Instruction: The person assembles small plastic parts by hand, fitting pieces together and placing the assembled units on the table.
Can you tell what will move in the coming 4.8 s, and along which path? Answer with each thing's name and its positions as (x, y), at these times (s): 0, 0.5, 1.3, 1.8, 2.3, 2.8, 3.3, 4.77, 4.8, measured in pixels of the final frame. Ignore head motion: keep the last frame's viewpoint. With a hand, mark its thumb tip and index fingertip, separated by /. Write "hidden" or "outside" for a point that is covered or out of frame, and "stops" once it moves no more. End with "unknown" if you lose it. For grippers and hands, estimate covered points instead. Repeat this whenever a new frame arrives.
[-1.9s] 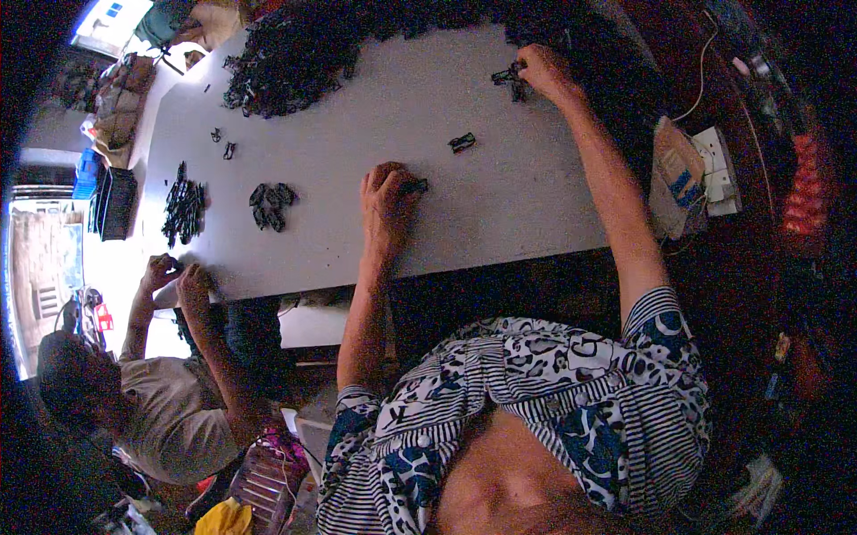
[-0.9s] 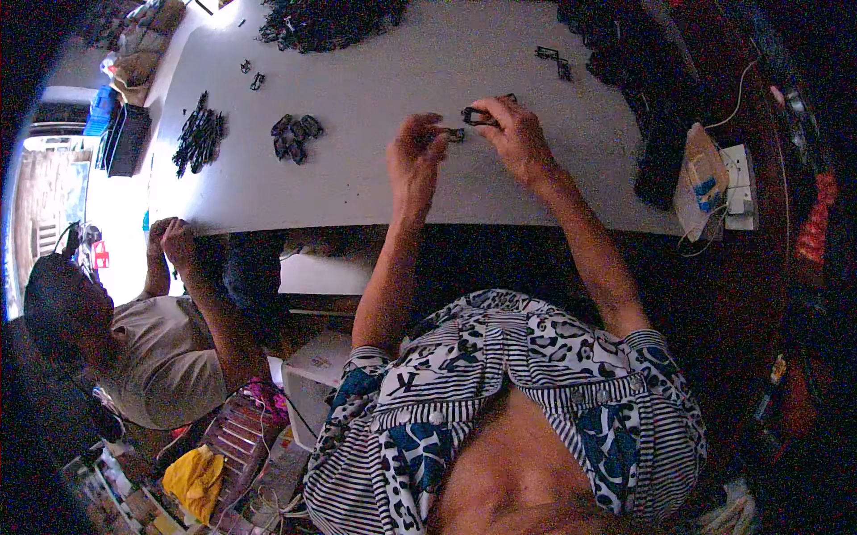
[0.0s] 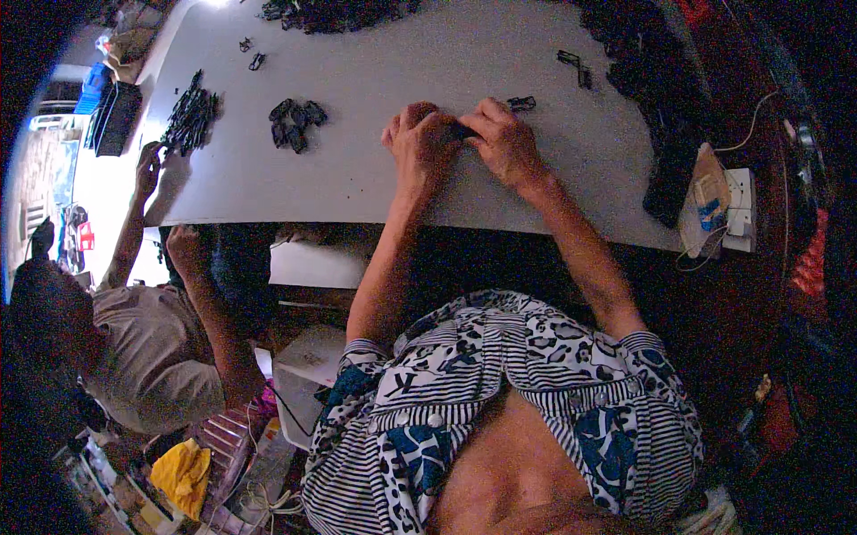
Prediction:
black plastic buckle frame: (462, 131) (464, 145) (447, 145) stops
black plastic clip insert: (521, 103) (521, 103) (507, 138) (503, 135) (494, 133) hidden hidden hidden hidden
black plastic buckle frame: hidden hidden (582, 105) (553, 121) (510, 134) (499, 138) hidden (466, 143) (466, 143)
black plastic clip insert: (584, 78) (584, 78) (584, 78) (584, 78) (584, 78) (584, 78) (584, 78) (545, 105) (545, 105)
black plastic buckle frame: hidden hidden hidden hidden hidden hidden (590, 103) (549, 107) (549, 107)
left hand: (452, 136)/(447, 119) (439, 140)/(436, 113) (500, 143)/(503, 125) (486, 143)/(488, 126) (490, 138)/(491, 124) (472, 143)/(475, 130) (486, 121)/(505, 99) (515, 107)/(515, 100) (515, 106)/(515, 99)
right hand: (470, 140)/(463, 118) (558, 89)/(551, 70) (577, 105)/(578, 90) (549, 132)/(551, 114) (515, 141)/(511, 124) (577, 96)/(580, 83) (586, 105)/(577, 88) (541, 109)/(535, 99) (541, 110)/(535, 100)

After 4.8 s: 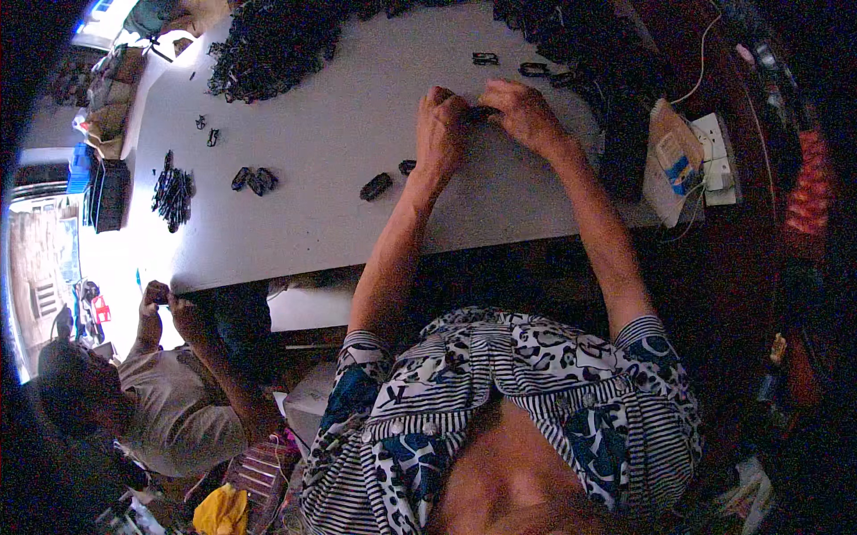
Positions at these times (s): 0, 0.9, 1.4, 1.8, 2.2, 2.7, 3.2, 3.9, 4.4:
black plastic buckle frame: (408, 167) (408, 167) (408, 167) (408, 167) (408, 167) (408, 167) (408, 167) (405, 164) (347, 154)
black plastic buckle frame: (479, 114) (456, 137) (456, 137) (456, 137) (456, 137) (456, 137) (443, 141) (403, 151) (342, 150)
black plastic clip insert: (485, 59) (485, 59) (489, 68) (467, 78) hidden hidden hidden hidden hidden
black plastic buckle frame: (533, 70) (501, 87) (516, 109) (506, 102) (470, 76) (466, 88) (448, 121) (422, 128) hidden
left hand: (466, 115)/(464, 108) (461, 102)/(467, 75) (483, 74)/(486, 68) (449, 76)/(451, 63) (406, 126)/(408, 107) (371, 192)/(370, 170) (375, 196)/(374, 170) (403, 198)/(400, 165) (323, 208)/(314, 188)
right hand: (491, 112)/(482, 104) (508, 96)/(508, 80) (524, 105)/(528, 102) (513, 108)/(511, 90) (485, 79)/(473, 65) (472, 91)/(464, 76) (460, 136)/(454, 109) (425, 169)/(417, 119) (368, 151)/(367, 103)

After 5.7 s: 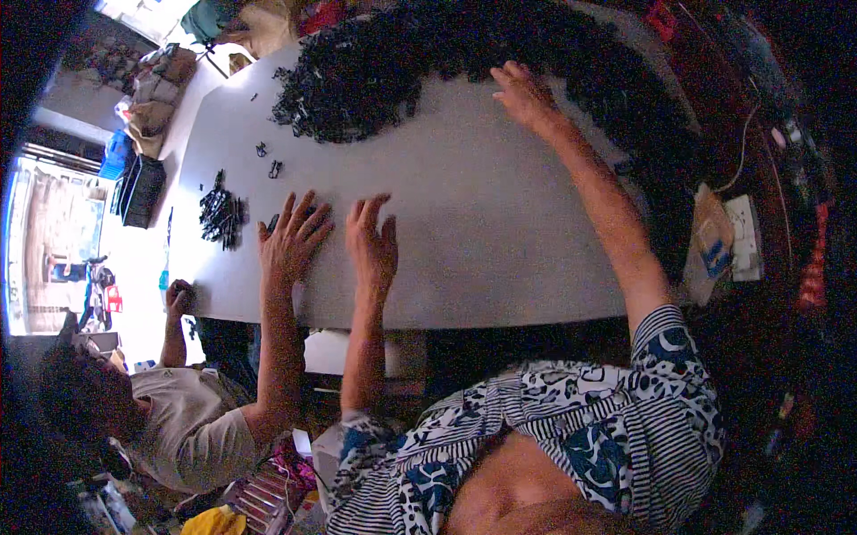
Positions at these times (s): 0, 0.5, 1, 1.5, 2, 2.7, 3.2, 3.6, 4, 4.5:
bunch of black plastic clip inserts: hidden (361, 109) (392, 133) (416, 179) (419, 170) stops
bunch of black plastic buckle frames: hidden (437, 56) (445, 110) (487, 167) (504, 170) stops
black plastic clip insert: hidden hidden hidden hidden hidden hidden (473, 222) (490, 227) (483, 238) (482, 236)
black plastic buckle frame: hidden hidden hidden hidden hidden hidden hidden (543, 174) (547, 183) (521, 212)
black plastic buckle frame: hidden hidden hidden hidden hidden hidden hidden hidden (549, 159) (546, 180)
left hand: (389, 220)/(385, 198) (368, 107)/(359, 93) (426, 141)/(422, 116) (397, 178)/(395, 165) (431, 211)/(422, 199) (428, 212)/(418, 191) (477, 230)/(475, 213) (484, 231)/(486, 218) (476, 241)/(472, 222) (471, 246)/(472, 224)
right hand: (497, 96)/(492, 71) (425, 67)/(417, 42) (463, 126)/(441, 101) (518, 167)/(500, 142) (500, 210)/(492, 202) (471, 208)/(470, 196) (493, 218)/(491, 204) (552, 180)/(540, 166) (540, 167)/(541, 148) (522, 202)/(520, 182)

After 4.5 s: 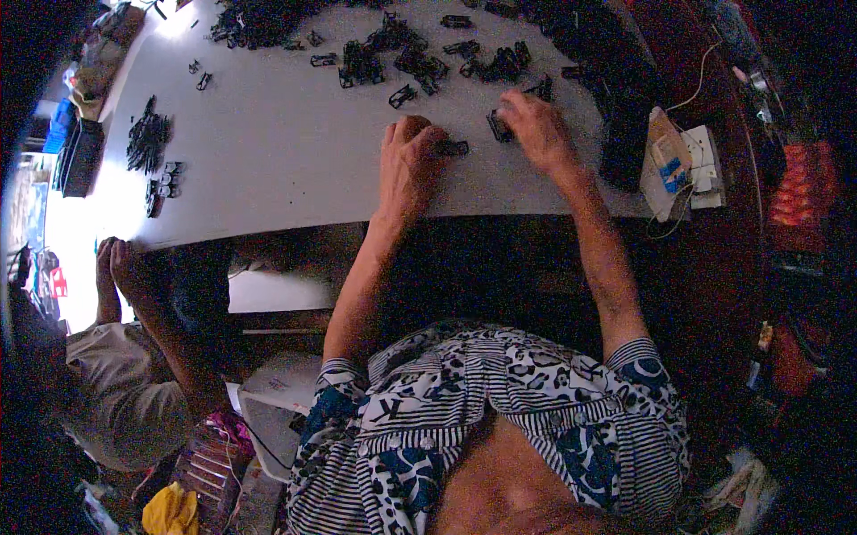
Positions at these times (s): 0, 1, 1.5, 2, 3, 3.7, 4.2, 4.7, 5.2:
black plastic buckle frame: (499, 126) (458, 147) (446, 150) (423, 150) (335, 162) (335, 162) (335, 162) (335, 162) (341, 157)
black plastic clip insert: (402, 96) (402, 96) (402, 96) (402, 96) (411, 104) (424, 134) (426, 138) hidden hidden
black plastic buckle frame: (540, 90) (540, 90) (540, 90) (540, 90) (492, 114) (496, 131) (443, 134) (429, 125) (347, 144)
left hand: (439, 158)/(442, 133) (441, 150)/(439, 134) (438, 150)/(435, 135) (420, 156)/(416, 140) (408, 116)/(407, 99) (411, 145)/(405, 121) (425, 141)/(424, 127) (395, 165)/(392, 145) (342, 172)/(332, 152)
right hand: (503, 114)/(502, 93) (471, 154)/(464, 132) (464, 158)/(456, 139) (440, 157)/(427, 138) (490, 122)/(489, 102) (503, 140)/(499, 117) (457, 143)/(447, 123) (441, 133)/(438, 116) (449, 109)/(431, 91)

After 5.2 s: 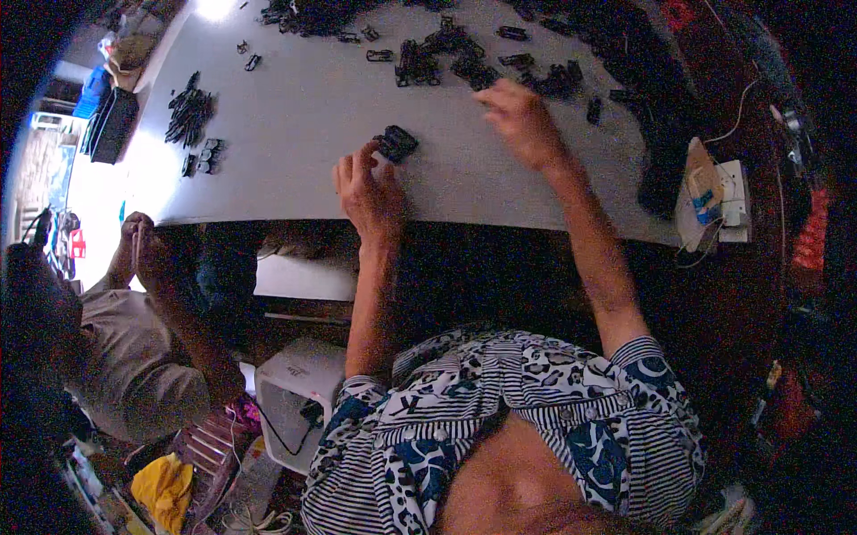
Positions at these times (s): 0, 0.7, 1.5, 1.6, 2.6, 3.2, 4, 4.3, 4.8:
black plastic buckle frame: (388, 148) (372, 143) stops
black plastic clip insert: hidden (462, 106) (478, 137) (479, 136) (481, 141) (474, 141) (478, 138) hidden hidden
black plastic buckle frame: (593, 110) (587, 122) (547, 140) (548, 142) (531, 135) (488, 140) (490, 139) (474, 129) (400, 127)
left hand: (385, 164)/(377, 144) (466, 101)/(464, 94) (463, 149)/(462, 130) (465, 148)/(464, 130) (469, 148)/(463, 130) (473, 144)/(468, 130) (474, 145)/(471, 130) (458, 150)/(459, 128) (404, 162)/(404, 144)
right hand: (493, 116)/(478, 97) (593, 128)/(579, 105) (549, 151)/(551, 129) (550, 152)/(552, 130) (541, 138)/(530, 120) (496, 147)/(492, 128) (503, 146)/(501, 129) (481, 141)/(480, 121) (458, 123)/(454, 102)

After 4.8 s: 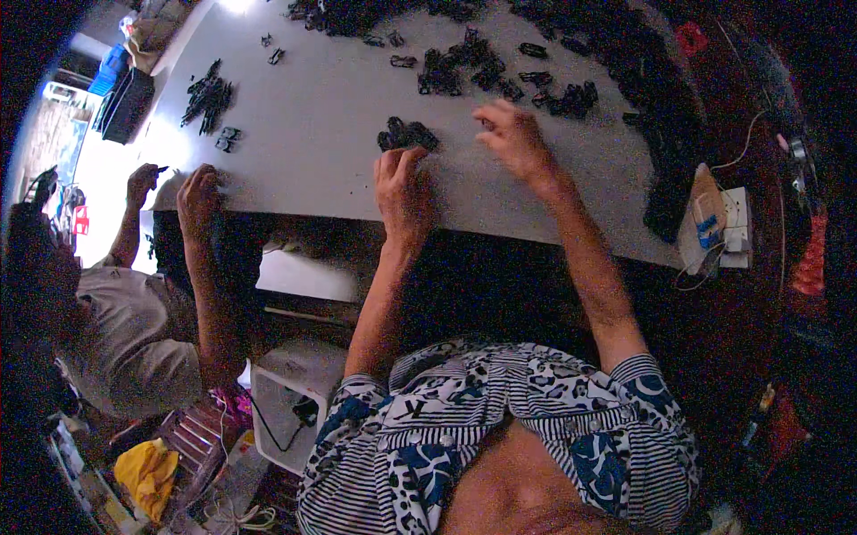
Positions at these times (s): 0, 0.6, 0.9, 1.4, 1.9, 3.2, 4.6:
black plastic buckle frame: (422, 136) (448, 131) (459, 142) (472, 156) (459, 149) (408, 134) (408, 134)
black plastic clip insert: (488, 117) (488, 117) (488, 117) (488, 117) (488, 117) (499, 125) (484, 157)
black plastic buckle frame: (533, 49) (533, 49) (533, 49) (533, 49) (533, 49) (528, 50) (506, 153)
left hand: (421, 171)/(423, 153) (424, 171)/(425, 153) (455, 149)/(445, 140) (463, 164)/(456, 154) (453, 149)/(449, 139) (487, 130)/(493, 116) (473, 162)/(475, 144)
right hand: (477, 136)/(474, 115) (452, 140)/(448, 118) (466, 151)/(462, 129) (474, 158)/(478, 145) (463, 162)/(464, 134) (542, 54)/(537, 43) (514, 163)/(513, 142)

